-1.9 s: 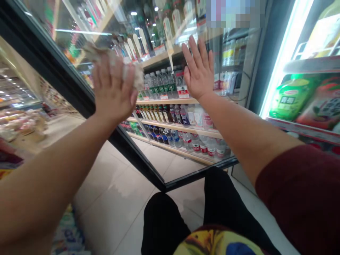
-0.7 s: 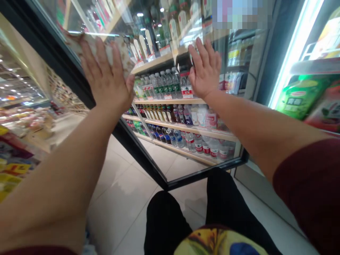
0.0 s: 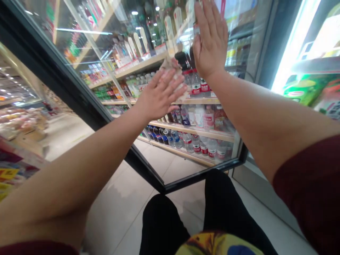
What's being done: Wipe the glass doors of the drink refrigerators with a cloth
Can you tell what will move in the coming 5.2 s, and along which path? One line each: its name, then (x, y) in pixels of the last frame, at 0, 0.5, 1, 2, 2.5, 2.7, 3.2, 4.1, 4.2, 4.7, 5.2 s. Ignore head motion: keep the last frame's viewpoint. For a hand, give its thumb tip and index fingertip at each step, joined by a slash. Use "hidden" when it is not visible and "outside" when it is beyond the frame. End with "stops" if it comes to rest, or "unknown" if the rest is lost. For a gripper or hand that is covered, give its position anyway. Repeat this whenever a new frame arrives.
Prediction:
patterned beige cleaning cloth: (171, 75) (135, 72) (142, 84) (121, 51) (126, 55) (139, 69) (154, 78) (141, 120) (155, 136) (157, 144) (154, 137)
left hand: (179, 100)/(182, 75) (150, 100)/(149, 73) (154, 111)/(155, 89) (148, 87)/(142, 59) (154, 91)/(150, 63) (162, 95)/(156, 70) (165, 100)/(163, 78) (155, 130)/(149, 113) (163, 141)/(166, 129) (164, 146)/(166, 135) (162, 141)/(161, 130)
right hand: (200, 35)/(196, 4) (203, 40)/(196, 7) stops

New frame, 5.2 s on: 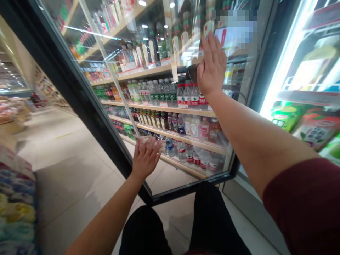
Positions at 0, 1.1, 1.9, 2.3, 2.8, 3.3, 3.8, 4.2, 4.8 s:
patterned beige cleaning cloth: (149, 144) (173, 124) (196, 121) (199, 118) (191, 106) (170, 108) (158, 116) (151, 115) (155, 112)
left hand: (157, 148)/(157, 137) (178, 138)/(186, 128) (197, 132)/(205, 121) (201, 128)/(208, 116) (193, 122)/(203, 112) (173, 123)/(180, 112) (160, 128)/(164, 116) (154, 126)/(156, 111) (157, 126)/(165, 113)
right hand: (203, 64)/(199, 38) (204, 63)/(199, 38) (203, 65)/(197, 37) (203, 65)/(201, 40) (202, 66)/(199, 39) (203, 66)/(197, 38) (202, 67)/(203, 41) (203, 65)/(204, 41) (203, 67)/(202, 45)

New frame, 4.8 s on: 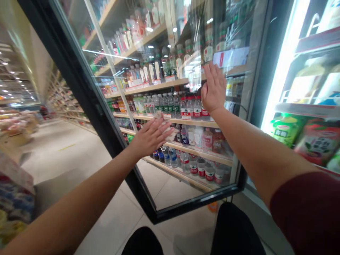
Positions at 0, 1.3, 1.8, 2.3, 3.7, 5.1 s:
patterned beige cleaning cloth: (164, 126) (146, 152) (183, 141) (184, 137) (194, 125) (177, 103)
left hand: (165, 139)/(173, 127) (146, 170)/(130, 161) (158, 132)/(146, 115) (160, 135)/(150, 117) stops
right hand: (207, 86)/(204, 68) (149, 168)/(142, 160) (184, 147)/(180, 139) (184, 143)/(177, 135) (191, 135)/(186, 123) (175, 113)/(167, 100)

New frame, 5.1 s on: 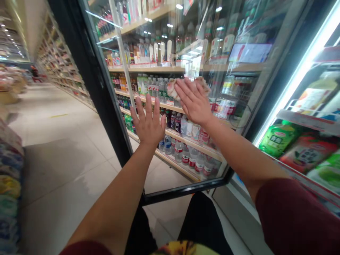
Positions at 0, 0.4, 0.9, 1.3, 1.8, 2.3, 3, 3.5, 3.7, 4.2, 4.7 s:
patterned beige cleaning cloth: (188, 88) (216, 86) (248, 107) (244, 124) (220, 137) (207, 122) (181, 89) (209, 48) (196, 61) (193, 19) (236, 19)
left hand: (163, 116)/(157, 98) (163, 117)/(158, 98) (163, 117)/(157, 98) (163, 117)/(158, 98) (164, 116)/(158, 98) (164, 116)/(159, 98) (161, 116)/(159, 98) (161, 113)/(158, 95) (161, 82)/(156, 51) (158, 65)/(153, 24) (158, 66)/(153, 24)
right hand: (183, 98)/(178, 82) (208, 96)/(208, 81) (240, 105)/(249, 94) (231, 119)/(242, 113) (214, 136)/(222, 128) (192, 133)/(194, 119) (174, 100)/(169, 82) (191, 63)/(191, 41) (187, 75)/(187, 55) (179, 42)/(177, 13) (219, 23)/(230, 1)

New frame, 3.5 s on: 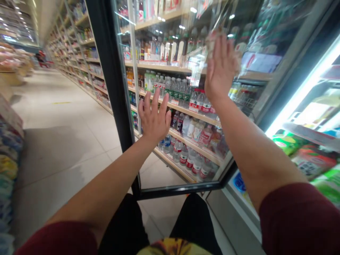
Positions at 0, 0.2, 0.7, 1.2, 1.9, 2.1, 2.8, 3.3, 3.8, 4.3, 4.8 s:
patterned beige cleaning cloth: (223, 53) (209, 64) (211, 24) (251, 29) (272, 72) (269, 82) (254, 76) (228, 22) (207, 37) (235, 81) (244, 120)
left hand: (169, 110)/(167, 92) (173, 80)/(172, 50) (172, 64)/(173, 25) (172, 66)/(173, 25) (171, 65)/(173, 25) (171, 64)/(173, 25) (174, 66)/(174, 25) stops
right hand: (203, 66)/(206, 45) (198, 77)/(200, 57) (195, 45)/(197, 18) (234, 31)/(248, 11) (259, 70)/(271, 56) (259, 82)/(273, 72) (246, 78)/(258, 69) (216, 27)/outside (196, 55)/(194, 30) (220, 88)/(227, 72) (238, 117)/(243, 109)

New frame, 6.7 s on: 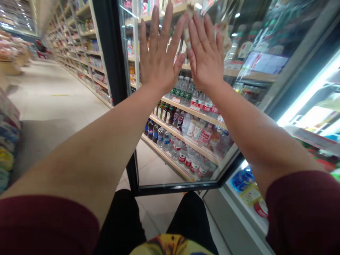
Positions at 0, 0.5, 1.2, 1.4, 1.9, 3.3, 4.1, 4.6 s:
patterned beige cleaning cloth: (207, 34) (184, 37) (160, 58) (154, 61) (173, 68) (153, 69) (193, 36) hidden
left hand: (181, 57)/(184, 17) (181, 73)/(199, 41) (181, 85)/(180, 57) (175, 84)/(173, 60) (185, 95)/(193, 71) (167, 103)/(176, 83) (196, 57)/(192, 24) (205, 60)/(210, 32)
right hand: (190, 49)/(182, 24) (221, 50)/(233, 25) (218, 67)/(230, 42) (217, 67)/(228, 44) (217, 67)/(224, 42) (220, 68)/(223, 42) (225, 71)/(226, 49) (224, 72)/(227, 50)

